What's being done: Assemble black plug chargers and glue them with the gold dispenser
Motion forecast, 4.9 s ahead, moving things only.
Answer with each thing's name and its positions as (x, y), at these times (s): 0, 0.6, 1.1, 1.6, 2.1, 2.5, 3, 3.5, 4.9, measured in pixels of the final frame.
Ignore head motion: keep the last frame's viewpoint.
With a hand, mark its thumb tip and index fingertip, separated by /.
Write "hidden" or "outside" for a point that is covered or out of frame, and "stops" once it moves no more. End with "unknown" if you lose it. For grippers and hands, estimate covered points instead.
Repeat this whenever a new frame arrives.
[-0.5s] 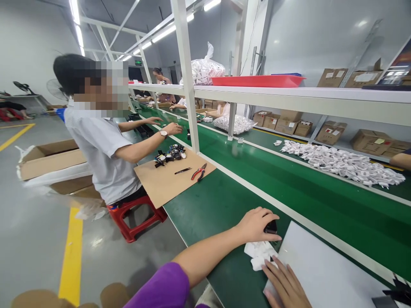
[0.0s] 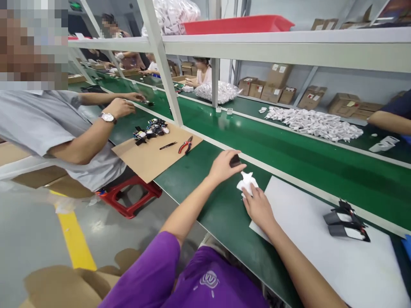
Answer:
black charger housing: hidden hidden hidden (245, 190) (245, 190) (246, 192) (245, 191) (244, 190) (252, 184)
black charger housing: (235, 161) (218, 159) (246, 178) (237, 182) stops
crumpled white cloth: (247, 183) (232, 187) (205, 224) (205, 224) (205, 224) (194, 184) (190, 174) stops
green circuit board with black plug: hidden hidden hidden hidden hidden hidden hidden (162, 126) (255, 205)
left hand: (244, 165)/(239, 152) (228, 166)/(225, 152) (249, 187)/(253, 169) (241, 197)/(246, 163) (222, 217)/(224, 189) (199, 184)/(196, 172) (164, 128)/(157, 130) (168, 128)/(166, 125) (256, 204)/(253, 202)
right hand: (243, 197)/(239, 189) (226, 202)/(224, 194) (231, 209)/(225, 203) (241, 192)/(243, 180) (241, 194)/(245, 178) (241, 194)/(246, 179) (240, 197)/(244, 182) (240, 194)/(243, 181) (259, 214)/(245, 194)

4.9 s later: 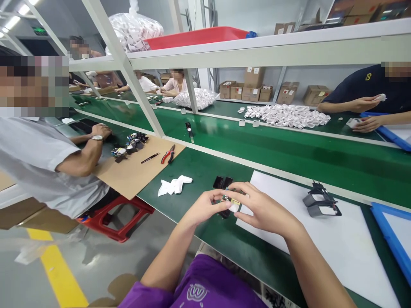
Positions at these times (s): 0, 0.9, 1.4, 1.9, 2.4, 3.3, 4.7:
black charger housing: (227, 184) (234, 183) (255, 193) (249, 197) (245, 198) (254, 207) (253, 197)
green circuit board with black plug: (232, 204) (256, 182) (278, 192) (268, 196) (259, 191) (267, 197) (269, 201)
left hand: (233, 203)/(233, 201) (239, 194)/(239, 177) (259, 206)/(260, 185) (255, 192)/(267, 201) (255, 188)/(257, 198) (261, 192)/(266, 203) (257, 218)/(262, 190)
right hand: (237, 211)/(221, 194) (262, 182)/(256, 175) (290, 199)/(283, 184) (267, 210)/(276, 190) (281, 198)/(278, 202) (269, 208)/(274, 187) (266, 214)/(279, 193)

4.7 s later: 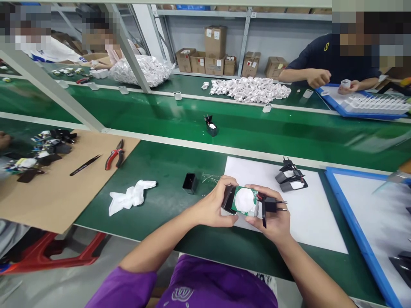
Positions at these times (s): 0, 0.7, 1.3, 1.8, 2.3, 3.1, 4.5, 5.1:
green circuit board with black plug: (247, 202) (247, 209) (245, 208) (245, 208) (245, 208) (243, 206) (235, 191) (245, 205)
black charger with open plug cap: (211, 127) (211, 127) (211, 127) (211, 127) (211, 127) (211, 127) (245, 173) (244, 170)
left hand: (236, 218)/(238, 187) (245, 225)/(240, 192) (245, 224)/(242, 192) (246, 225)/(242, 193) (246, 225)/(243, 194) (240, 214)/(244, 191) (244, 211)/(236, 180) (247, 221)/(247, 191)
right hand: (246, 217)/(257, 191) (242, 229)/(253, 197) (240, 221)/(248, 197) (239, 223)/(248, 197) (239, 227)/(248, 196) (240, 216)/(242, 193) (244, 183)/(240, 154) (246, 223)/(265, 187)

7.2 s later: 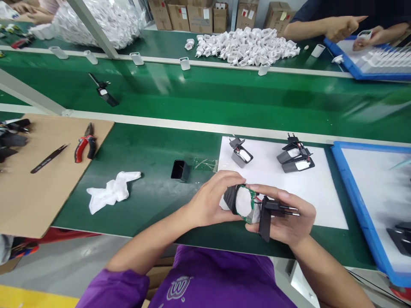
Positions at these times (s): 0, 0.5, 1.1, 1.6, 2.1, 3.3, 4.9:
right hand: (245, 230)/(280, 197) (247, 225)/(284, 198) (244, 228)/(257, 190) (246, 229)/(259, 194) (247, 224)/(253, 191) (246, 226)/(248, 190) (245, 225)/(253, 192)

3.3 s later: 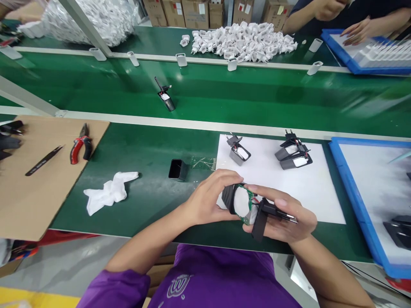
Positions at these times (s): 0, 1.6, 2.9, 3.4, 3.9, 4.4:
black charger housing: (228, 198) (228, 199) (227, 188) (234, 175) (210, 156) (215, 162)
green circuit board with black plug: (245, 204) (245, 204) (240, 186) (225, 172) (190, 152) (202, 156)
black charger with open plug cap: (166, 98) (166, 98) (166, 98) (166, 98) (166, 98) (249, 99)
left hand: (247, 222)/(247, 181) (247, 224)/(248, 183) (241, 198)/(242, 173) (230, 169)/(234, 158) (200, 151)/(214, 142) (202, 152)/(221, 151)
right hand: (243, 224)/(245, 189) (243, 223)/(250, 190) (231, 195)/(242, 160) (233, 190)/(248, 151) (261, 155)/(266, 135) (243, 104)/(249, 98)

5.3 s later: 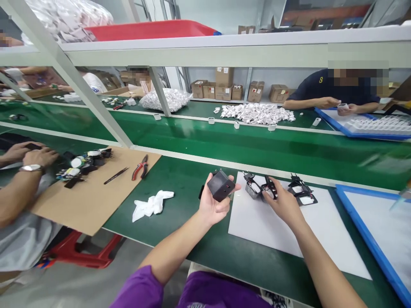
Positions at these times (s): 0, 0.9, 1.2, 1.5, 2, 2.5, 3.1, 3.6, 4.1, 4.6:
black charger housing: (220, 186) (237, 192) (245, 207) (246, 214) (251, 215) (248, 212) (238, 200) (234, 201) (239, 202) (242, 207)
green circuit board with black plug: (211, 177) (225, 186) (254, 209) (255, 211) (260, 210) (273, 211) (261, 205) (257, 204) (260, 206) (270, 205)
left hand: (212, 176)/(230, 177) (233, 190)/(242, 182) (250, 217)/(250, 197) (253, 219)/(250, 199) (259, 223)/(248, 205) (262, 232)/(256, 202) (257, 218)/(248, 195) (256, 221)/(245, 193) (260, 229)/(249, 200) (260, 227)/(247, 198)
right hand: (265, 191)/(269, 179) (267, 194)/(274, 180) (250, 216)/(253, 195) (253, 216)/(255, 205) (268, 211)/(270, 203) (280, 210)/(281, 203) (276, 209)/(277, 203) (285, 194)/(268, 187) (270, 212)/(277, 192) (270, 215)/(290, 196)

